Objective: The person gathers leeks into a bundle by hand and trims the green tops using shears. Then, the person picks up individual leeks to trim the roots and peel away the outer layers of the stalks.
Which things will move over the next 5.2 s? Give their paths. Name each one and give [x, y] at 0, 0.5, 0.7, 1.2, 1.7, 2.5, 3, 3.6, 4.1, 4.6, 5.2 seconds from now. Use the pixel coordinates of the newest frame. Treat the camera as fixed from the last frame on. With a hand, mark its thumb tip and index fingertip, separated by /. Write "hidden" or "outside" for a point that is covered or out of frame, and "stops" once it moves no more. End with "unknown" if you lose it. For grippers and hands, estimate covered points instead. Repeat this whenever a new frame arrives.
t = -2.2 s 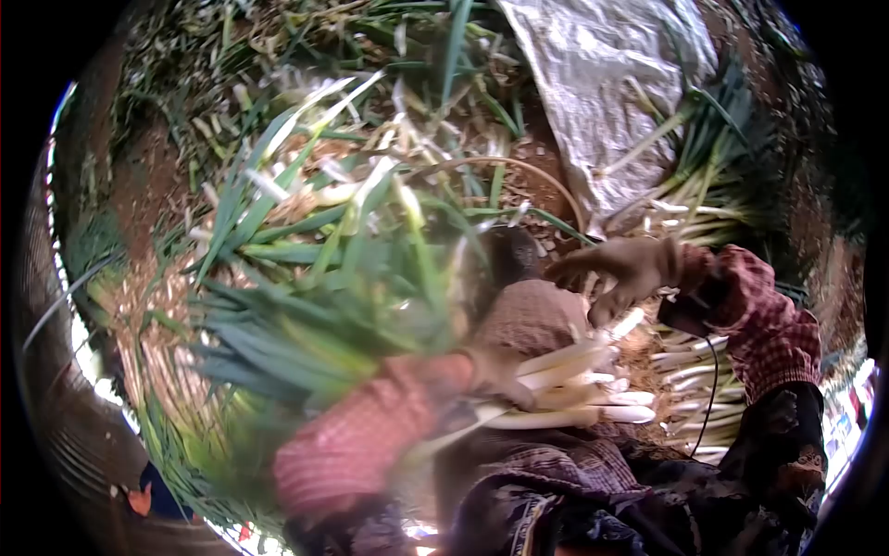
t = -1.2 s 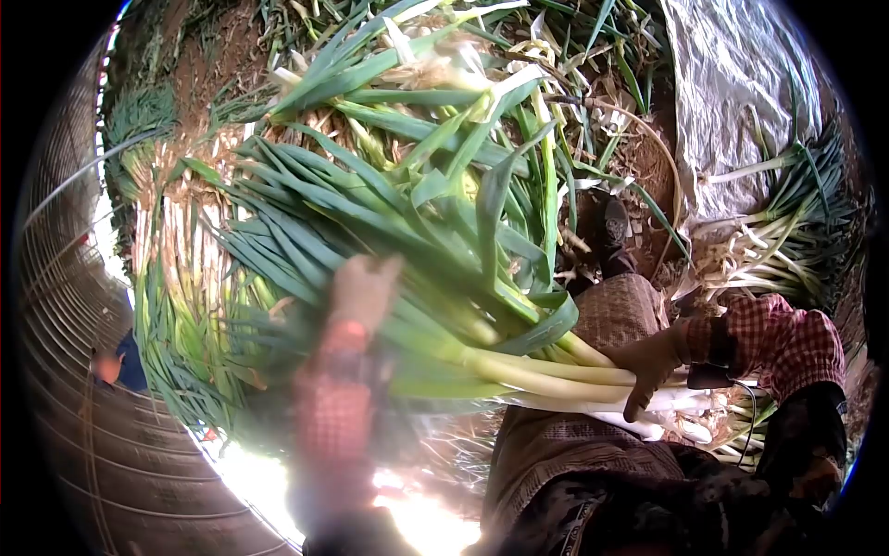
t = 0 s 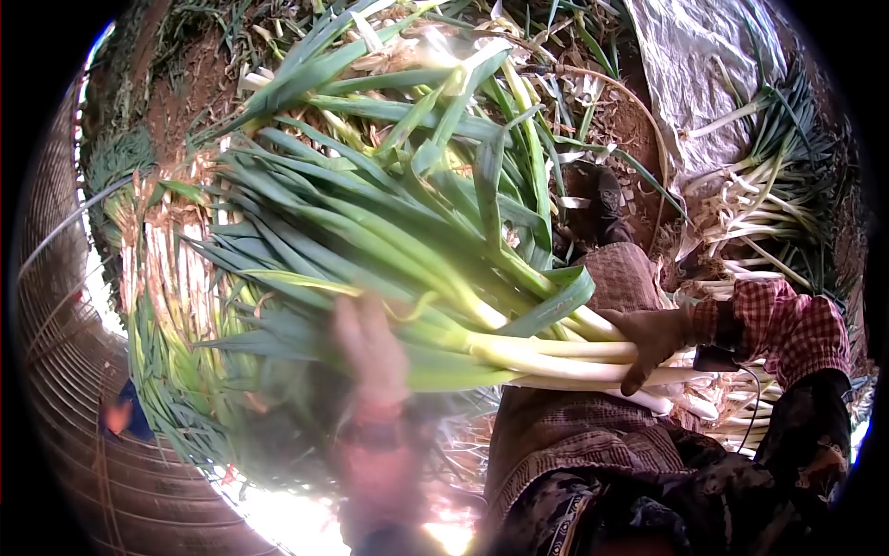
bundle of peeled leeks: [444, 322] [437, 314] [454, 308] [475, 326] [482, 311] [474, 305] [471, 294] [478, 301] [472, 303] [521, 306] [518, 290]
left hand: [366, 287]/[373, 289] [513, 310]/[519, 325] [337, 279]/[365, 261] [501, 256]/[481, 245] [502, 255]/[496, 246] [474, 109]/[479, 105] [392, 3]/outside [515, 284]/[516, 266] outside [531, 294]/[521, 281] [545, 210]/[563, 200]
right hand: [627, 402]/[571, 321] [616, 400]/[581, 307] [611, 395]/[582, 313] [593, 417]/[595, 343] [591, 416]/[593, 350] [590, 409]/[588, 342] [583, 407]/[584, 344] [591, 405]/[588, 342] [590, 407]/[586, 344] [569, 316]/[570, 319] [584, 282]/[564, 299]

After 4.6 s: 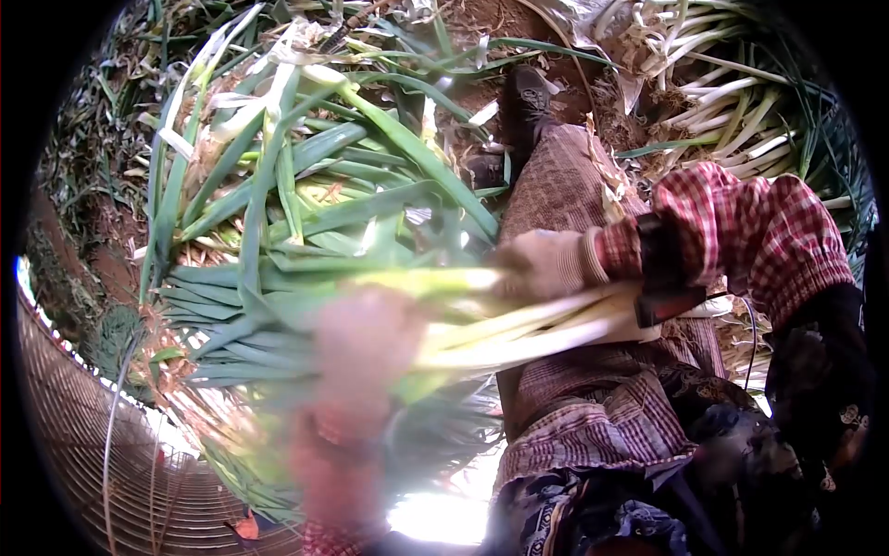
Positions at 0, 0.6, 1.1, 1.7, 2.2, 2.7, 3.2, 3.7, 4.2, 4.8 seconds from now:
bundle of peeled leeks: [424, 320] [424, 298] [410, 297] [442, 268] [404, 273] [421, 213] [442, 194] [443, 214] [425, 204] [426, 201]
left hand: [419, 310]/[399, 306] [334, 272]/[334, 256] [430, 384]/[413, 370] [478, 414]/[482, 409] [193, 448]/[178, 458] [390, 352]/[373, 320] [407, 365]/[355, 337] [246, 488]/[241, 477] [245, 540]/[234, 541] [396, 300]/[368, 286]
right hand: [485, 295]/[502, 280] [480, 252]/[482, 267] [539, 317]/[457, 254] [521, 267]/[482, 269] [528, 267]/[489, 267] [566, 265]/[527, 244] [594, 269]/[550, 240] [592, 267]/[546, 236] [593, 270]/[549, 239] [589, 254]/[541, 226]

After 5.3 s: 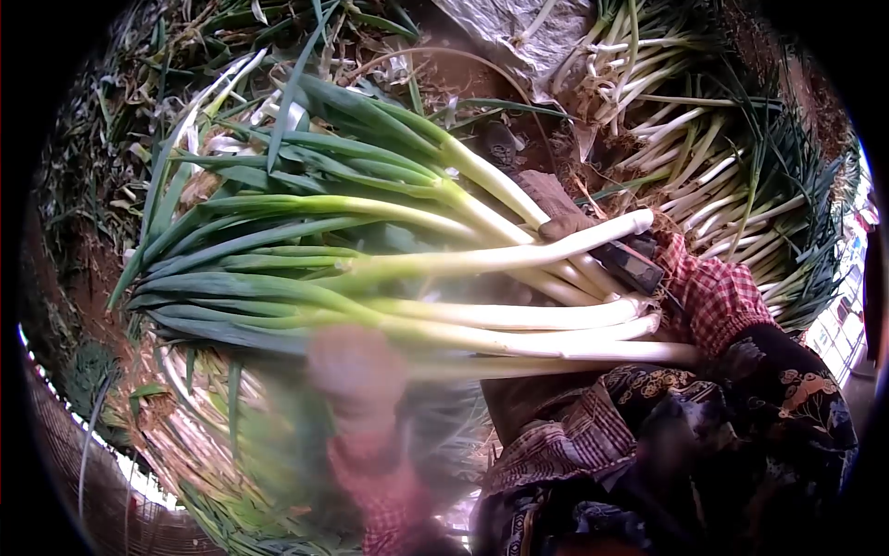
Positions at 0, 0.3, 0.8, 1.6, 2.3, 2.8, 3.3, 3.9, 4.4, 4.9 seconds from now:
bundle of peeled leeks: [403, 264] [406, 270] [396, 298] outside [624, 24] stops
shears-like trimming tool with hose: hidden hidden hidden hidden hidden hidden [380, 64] [412, 180] [320, 187] [414, 143]
left hand: [374, 349]/[373, 341] [382, 388]/[366, 385] [440, 295]/[466, 262] [739, 37]/[717, 29] [464, 245]/[455, 244] [546, 309]/[538, 307] [498, 245]/[492, 239] [464, 201]/[476, 197] [420, 261]/[430, 240] [211, 177]/[207, 202]
right hand: [543, 272]/[501, 255] [539, 273]/[496, 252] [566, 324]/[486, 286] [781, 129]/[780, 77] [590, 158]/[588, 149] [514, 112]/[512, 84] [444, 79]/[438, 88] [579, 273]/[540, 211] [294, 264]/[247, 171] [460, 189]/[438, 131]

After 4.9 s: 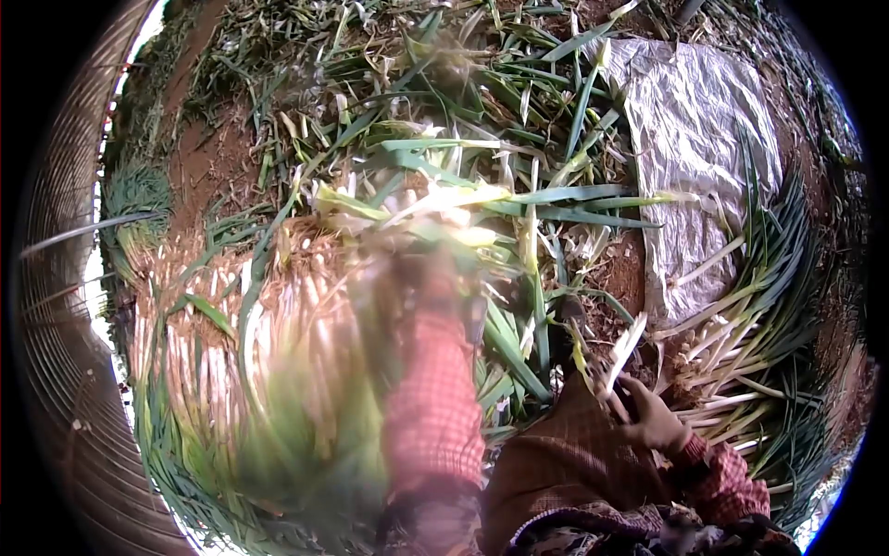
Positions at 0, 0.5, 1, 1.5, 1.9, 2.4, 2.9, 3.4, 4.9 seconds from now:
shears-like trimming tool with hose: [600, 378] [606, 358] [459, 369] [446, 456] [450, 427] [451, 441] [385, 350] [446, 442] [448, 476]
single leek: hidden hidden [321, 355] [340, 421] [379, 410] [354, 428] [355, 390] [365, 410] [413, 456]
left hand: [429, 242]/[406, 252] [319, 197]/[327, 197] [398, 339]/[367, 337] [415, 418]/[403, 412] [415, 405]/[414, 409] [371, 381]/[379, 384] [396, 369]/[385, 364] [414, 405]/[399, 394] [376, 411]/[377, 406]
right hand: [609, 430]/[615, 377] [613, 404]/[611, 335] [469, 413]/[453, 346] [474, 507]/[450, 467] [465, 461]/[448, 421] [466, 466]/[447, 429] [412, 383]/[401, 341] [459, 464]/[434, 422] [474, 502]/[445, 458]

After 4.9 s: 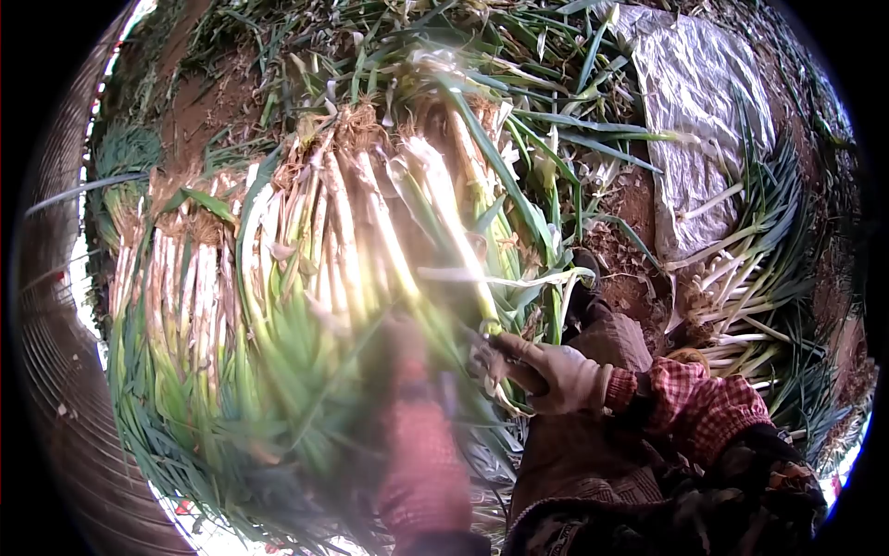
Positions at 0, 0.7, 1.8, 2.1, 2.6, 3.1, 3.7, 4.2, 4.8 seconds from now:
shears-like trimming tool with hose: [500, 359] [417, 243] [512, 398] [496, 384] [488, 380] [500, 375] [426, 299] [476, 429] [451, 372]
single leek: [413, 292] [407, 292] [457, 339] [457, 339] [457, 339] hidden hidden hidden hidden
single leek: hidden hidden [374, 303] [398, 317] [383, 315] [408, 321] hidden hidden hidden
single leek: hidden hidden hidden hidden hidden hidden [379, 326] [394, 342] [393, 332]
left hand: [398, 302]/[395, 304] [406, 316]/[407, 313] [384, 320]/[360, 324] [407, 338]/[382, 332] [387, 344]/[373, 327] [407, 339]/[414, 342] [389, 355]/[382, 346] [385, 357]/[385, 352] [391, 355]/[393, 357]
right hand: [531, 397]/[497, 331] [452, 282]/[435, 229] [534, 414]/[511, 370] [531, 417]/[499, 357] [515, 403]/[484, 352] [528, 405]/[499, 347] [454, 334]/[437, 264] [503, 460]/[479, 399] [472, 400]/[450, 347]

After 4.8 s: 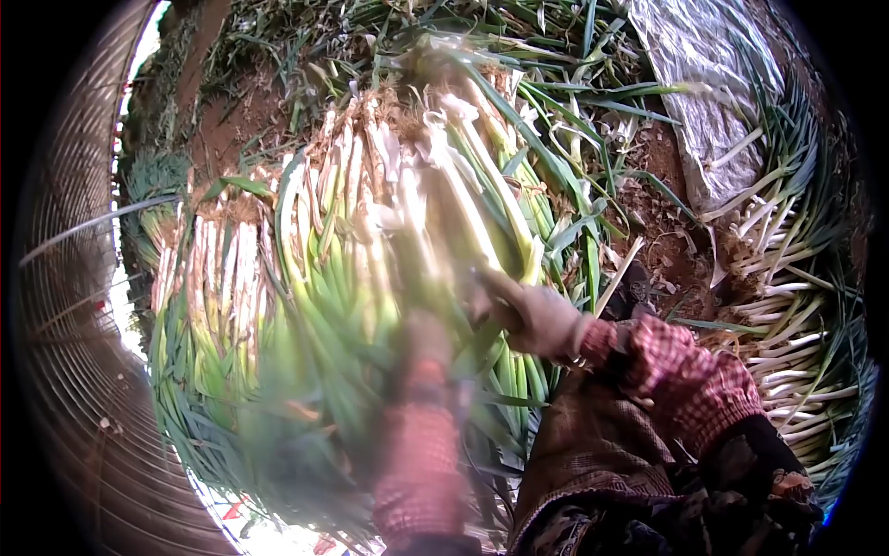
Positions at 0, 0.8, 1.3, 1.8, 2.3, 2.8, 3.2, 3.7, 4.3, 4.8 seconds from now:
shears-like trimming tool with hose: [485, 300] [427, 309] [498, 368] [469, 322] [412, 266] [407, 281] [478, 326] [469, 350] [447, 307] [397, 200]
leek with flower bud: hidden [379, 279] [396, 297] [412, 294] [424, 257] stops
single leek: hidden hidden hidden hidden hidden [367, 293] [387, 289] [402, 298] [386, 288] [392, 267]
left hand: [430, 307]/[432, 313] [331, 261]/[334, 256] [413, 315]/[415, 321] [399, 303]/[400, 307] [403, 346]/[400, 344] [394, 337]/[375, 338] [410, 309]/[397, 309] [406, 323]/[401, 318] [267, 152]/[254, 147] [413, 285]/[400, 295]
right hand: [510, 331]/[482, 273] [460, 340]/[427, 284] [535, 400]/[500, 344] [500, 357]/[470, 297] [445, 300]/[415, 244] [449, 317]/[419, 269] [515, 359]/[490, 302] [512, 383]/[476, 323] [477, 343]/[444, 278] [413, 229]/[403, 196]

